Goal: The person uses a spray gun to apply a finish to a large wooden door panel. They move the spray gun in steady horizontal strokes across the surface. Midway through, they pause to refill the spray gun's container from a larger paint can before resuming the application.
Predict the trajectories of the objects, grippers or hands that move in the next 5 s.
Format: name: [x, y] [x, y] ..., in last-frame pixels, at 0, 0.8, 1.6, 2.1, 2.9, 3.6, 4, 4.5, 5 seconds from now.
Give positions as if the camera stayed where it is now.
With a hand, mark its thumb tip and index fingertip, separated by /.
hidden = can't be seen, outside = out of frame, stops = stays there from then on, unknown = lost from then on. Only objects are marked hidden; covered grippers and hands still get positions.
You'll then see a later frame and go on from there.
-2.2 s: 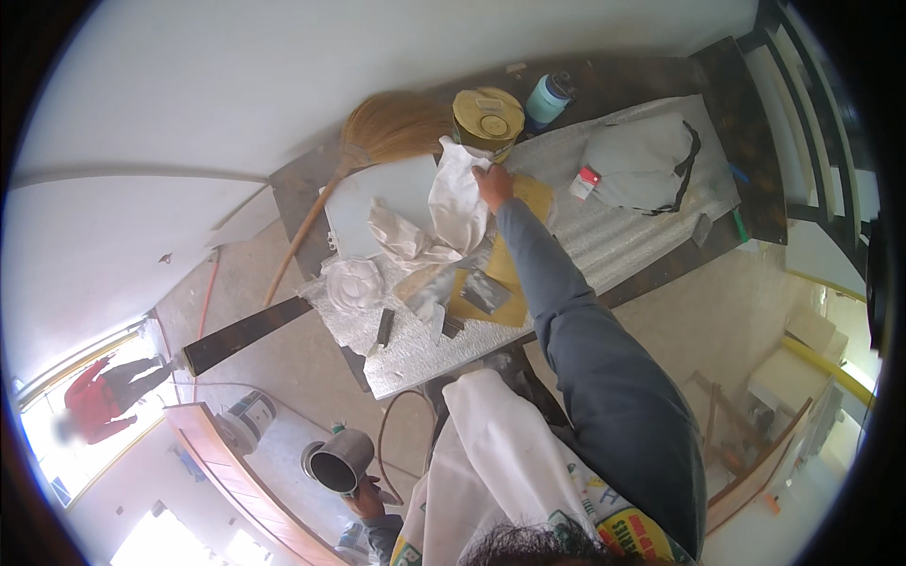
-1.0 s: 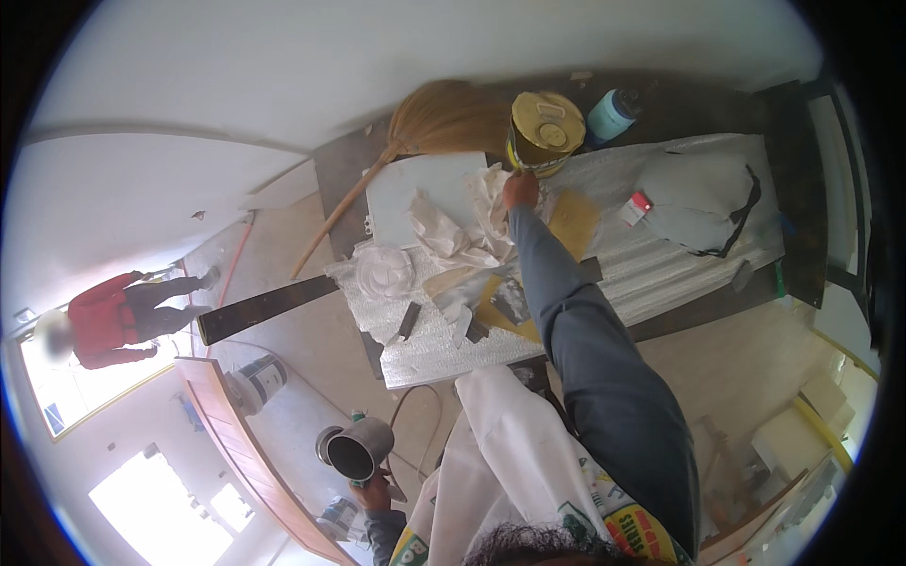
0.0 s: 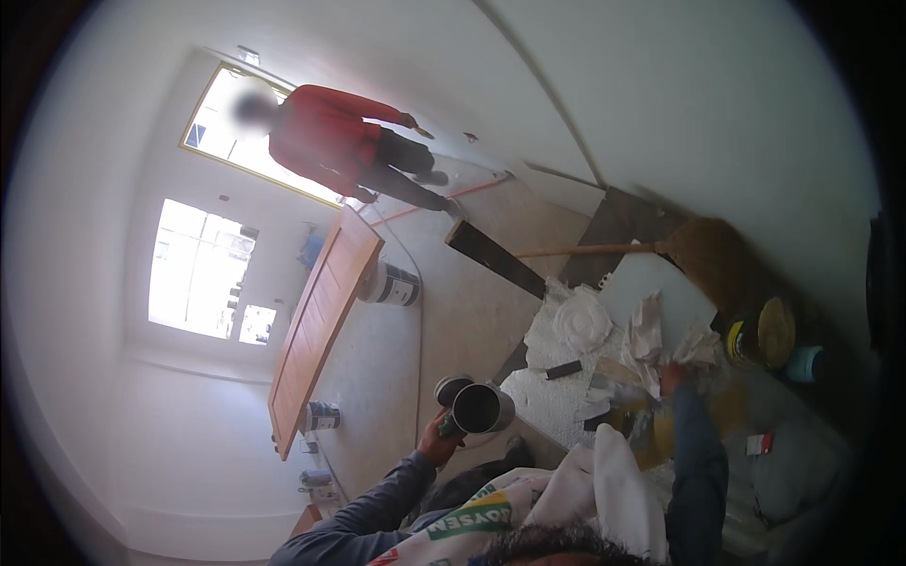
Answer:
metal spray gun with cup: [474, 410] [485, 394] [484, 382] [494, 399] [489, 403] [459, 402] [454, 407] [454, 412] [457, 414]
round metal cup lid: [452, 389] [460, 376] [463, 364] [474, 378] [466, 382] [439, 377] [436, 381] stops
gold and yellow paint can: [762, 334] [759, 338] [753, 339] [747, 348] [491, 390] [397, 389] [404, 395] [404, 409] [411, 412]
red air hose: [420, 368] [489, 437] [505, 438] [514, 439] [396, 414] [378, 416] stops
left hand: [467, 431]/[468, 417] [478, 414]/[479, 399] [480, 404]/[485, 401] [485, 417]/[487, 403] [463, 416]/[468, 391] [439, 412]/[442, 386] [435, 415]/[438, 390] stops
right hand: [668, 372]/[670, 365] [779, 360]/[790, 355] [764, 360]/[759, 359] [756, 367]/[747, 364] [551, 407]/[552, 393] [445, 410]/[456, 397] [448, 417]/[464, 403] [452, 429]/[462, 420] [459, 433]/[468, 424]

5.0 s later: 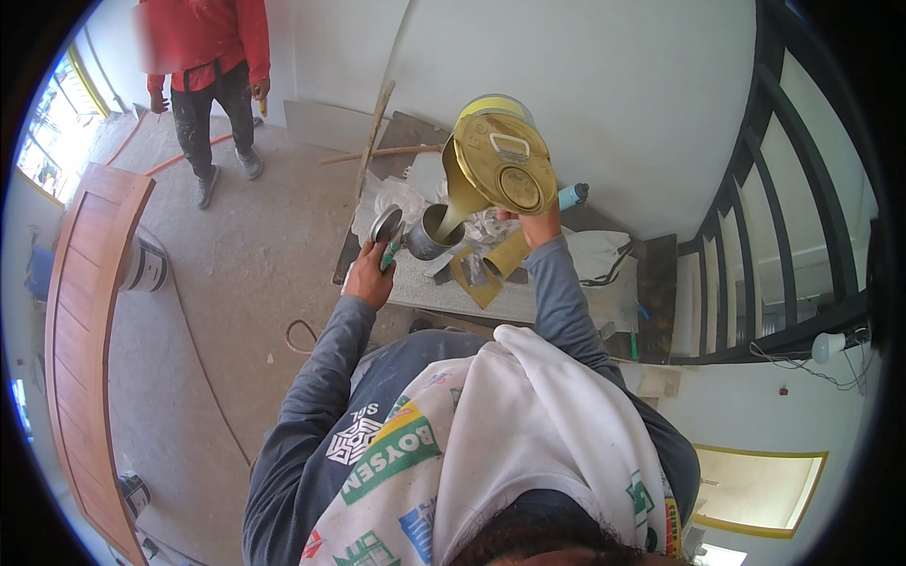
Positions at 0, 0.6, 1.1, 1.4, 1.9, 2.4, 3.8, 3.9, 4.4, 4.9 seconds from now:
metal spray gun with cup: [419, 236] [426, 235] [442, 235] [416, 267] [386, 265] [388, 260] [332, 337] [314, 358] [239, 434] [213, 441]
round metal cup lid: [385, 224] [392, 223] [413, 223] [389, 249] [362, 247] [364, 244] [298, 349] [283, 377] [238, 459] [168, 489]
gold and yellow paint can: [500, 157] [500, 159] [520, 175] [534, 183] stops
red air hose: [292, 327] [297, 319] [365, 281] [391, 279] [423, 276] [428, 273] [287, 445] [291, 466] [325, 514] [233, 503]
left hand: [391, 263]/[386, 233] [397, 259]/[393, 228] [423, 257]/[417, 232] [408, 283]/[401, 265] [397, 280]/[396, 279] [401, 274]/[399, 275] [331, 366]/[309, 347] [315, 385]/[292, 370] [263, 447]/[235, 451] [240, 441]/[227, 461]
right hand: [509, 180]/[509, 174] [517, 177]/[508, 178] [526, 197]/[517, 195] [532, 205]/[526, 204] [534, 203]/[531, 203] [553, 196]/[564, 193] [278, 347]/[275, 335] [263, 379]/[267, 362] [234, 467]/[232, 454] [170, 473]/[171, 506]

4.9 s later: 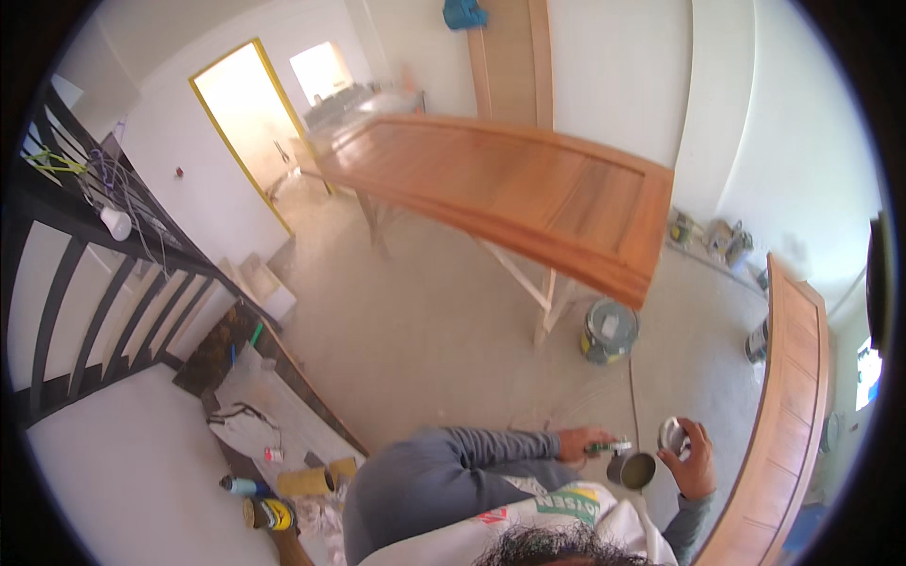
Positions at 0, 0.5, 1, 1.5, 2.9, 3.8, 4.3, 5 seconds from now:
metal spray gun with cup: [621, 458] [622, 446] [614, 460] [605, 458] [782, 433] [802, 374] [806, 354] hidden
round metal cup lid: [674, 437] [649, 453] [639, 474] [622, 473] [802, 428] [821, 365] [826, 353] hidden
red air hose: [633, 396] [649, 399] [588, 383] [600, 365] [725, 486] [760, 392] [765, 355] [802, 351]
left hand: [595, 454]/[618, 437] [601, 450]/[620, 432] [591, 452]/[619, 443] [588, 449]/[616, 443] [754, 454]/[775, 429] [815, 379]/[820, 348] [801, 326]/[803, 324] [839, 371]/[850, 374]
right hand: [662, 454]/[680, 420] [635, 474]/[661, 445] [610, 486]/[649, 466] [593, 483]/[635, 469] [760, 445]/[775, 436] [783, 383]/[789, 382] [791, 350]/[795, 353] [864, 324]/[862, 332]

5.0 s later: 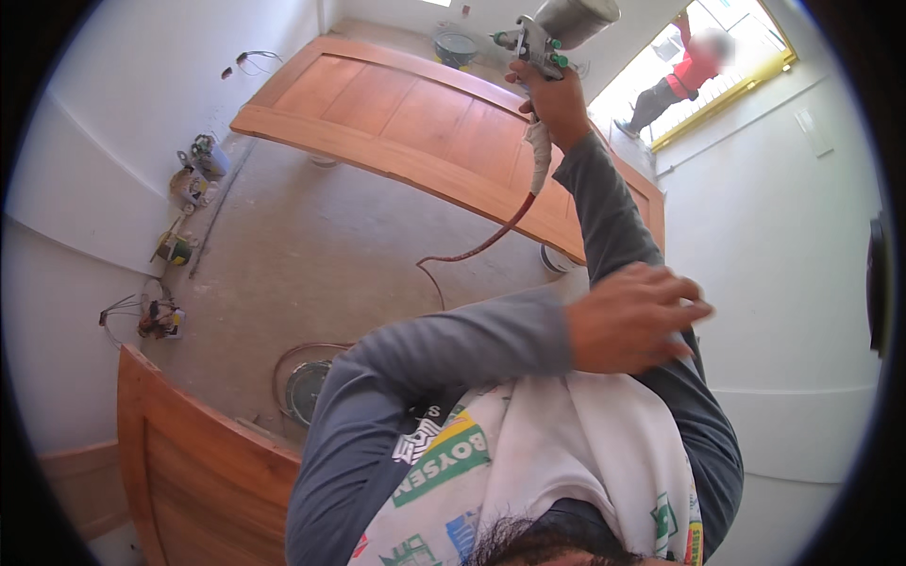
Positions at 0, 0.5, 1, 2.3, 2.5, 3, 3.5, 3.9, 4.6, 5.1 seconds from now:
metal spray gun with cup: [546, 40] [520, 59] [612, 97] [665, 333] [656, 333] [665, 334] [665, 338] [659, 331] [615, 310] [604, 301]
round metal cup lid: [595, 6] [553, 21] [655, 76] hidden hidden hidden hidden hidden [640, 315] [629, 305]
red air hose: [488, 243] [484, 234] [545, 268] [561, 325] [566, 359] [574, 334] [570, 345] [566, 357] [498, 325] [486, 310]
left hand: [671, 341]/[688, 315] [659, 323]/[664, 317] [458, 313]/[449, 308] [452, 275]/[435, 272] [453, 279]/[437, 276] [474, 286]/[458, 280] [473, 287]/[459, 281] [471, 288]/[457, 283] [404, 243]/[390, 239] [394, 243]/[378, 239]
right hand: [514, 63]/[512, 67] [504, 80]/[503, 83] [600, 123]/[594, 114] [657, 327]/[661, 330] [649, 330]/[651, 331] [659, 330]/[663, 333] [657, 334]/[661, 336] [653, 331]/[654, 331] [602, 309]/[608, 310] [590, 299]/[596, 301]

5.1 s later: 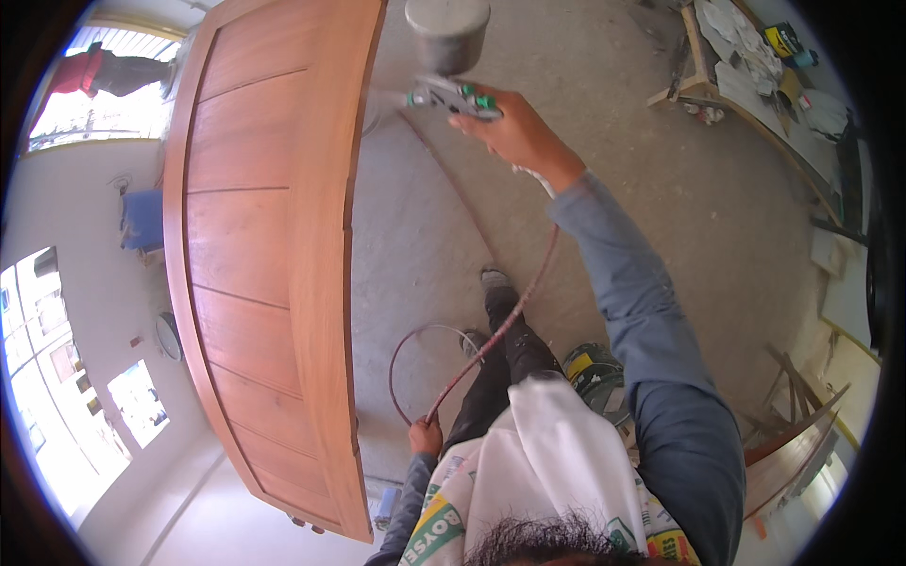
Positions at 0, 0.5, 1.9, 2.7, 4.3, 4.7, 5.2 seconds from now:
metal spray gun with cup: [452, 79] [450, 33] [437, 156] [401, 303] [409, 483] [408, 515] [408, 523]
round metal cup lid: [447, 11] hidden [445, 88] hidden [397, 480] [393, 511] [406, 533]
red air hose: [512, 316] [515, 245] [500, 344] [456, 431] [449, 510] [465, 528] [437, 535]
left hand: [434, 412]/[435, 424] [429, 407]/[430, 419] [413, 437]/[412, 442] [414, 477]/[416, 484] [406, 519]/[411, 519] [421, 528]/[426, 530] [421, 537]/[427, 535]
right hand: [458, 123]/[453, 96] [447, 65]/[448, 48] [434, 205]/[433, 180] [402, 335]/[401, 307] [417, 494]/[411, 479] [421, 525]/[414, 513] [410, 525]/[407, 516]

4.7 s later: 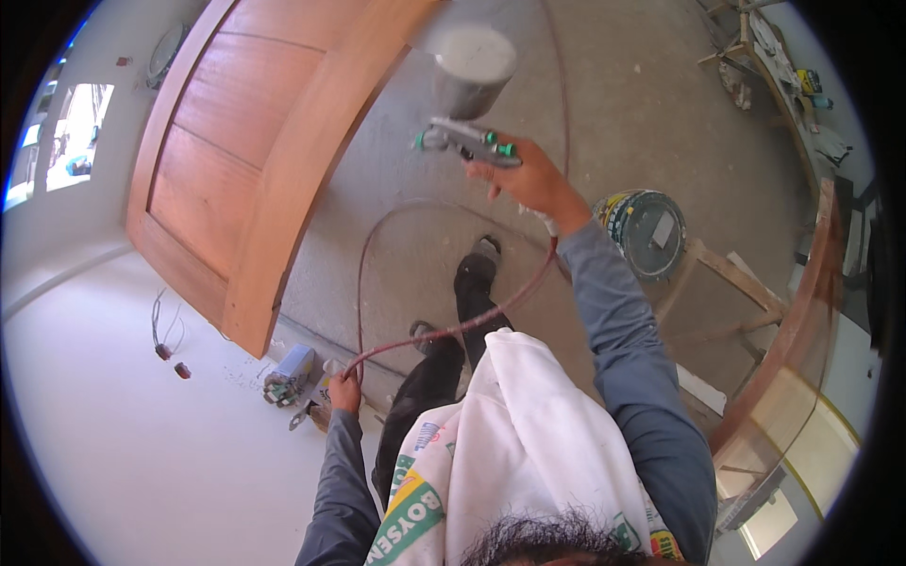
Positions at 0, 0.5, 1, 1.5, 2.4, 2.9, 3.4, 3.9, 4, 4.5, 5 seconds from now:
metal spray gun with cup: [466, 119] [474, 108] [346, 310] [313, 389] [323, 375] [393, 216] [479, 61] [429, 176] [406, 214] [326, 374] [354, 297]
round metal cup lid: [474, 55] [516, 49] [350, 270] [296, 363] [311, 346] [409, 158] [517, 11] [457, 127] [430, 167] [320, 353] [358, 258]
red air hose: [474, 321] [406, 337] [396, 409] [391, 438] [397, 432] [402, 382] [401, 332] [382, 371] [382, 384] [378, 443] [395, 421]
left hand: [350, 365]/[356, 376] [340, 392]/[348, 394] [334, 422]/[342, 428] [336, 442]/[348, 447] [336, 434]/[348, 438] [341, 411]/[348, 418] [346, 400]/[352, 409] [304, 415]/[309, 418] [302, 421]/[307, 423] [315, 453]/[323, 460] [328, 430]/[334, 437]
right hand: [473, 162]/[466, 137] [450, 152]/[458, 123] [365, 348]/[352, 317] [334, 410]/[314, 390] [342, 399]/[324, 379] [392, 261]/[392, 226] [459, 101]/[466, 77] [417, 219]/[422, 190] [400, 256]/[402, 223] [343, 396]/[327, 379] [369, 333]/[356, 305]

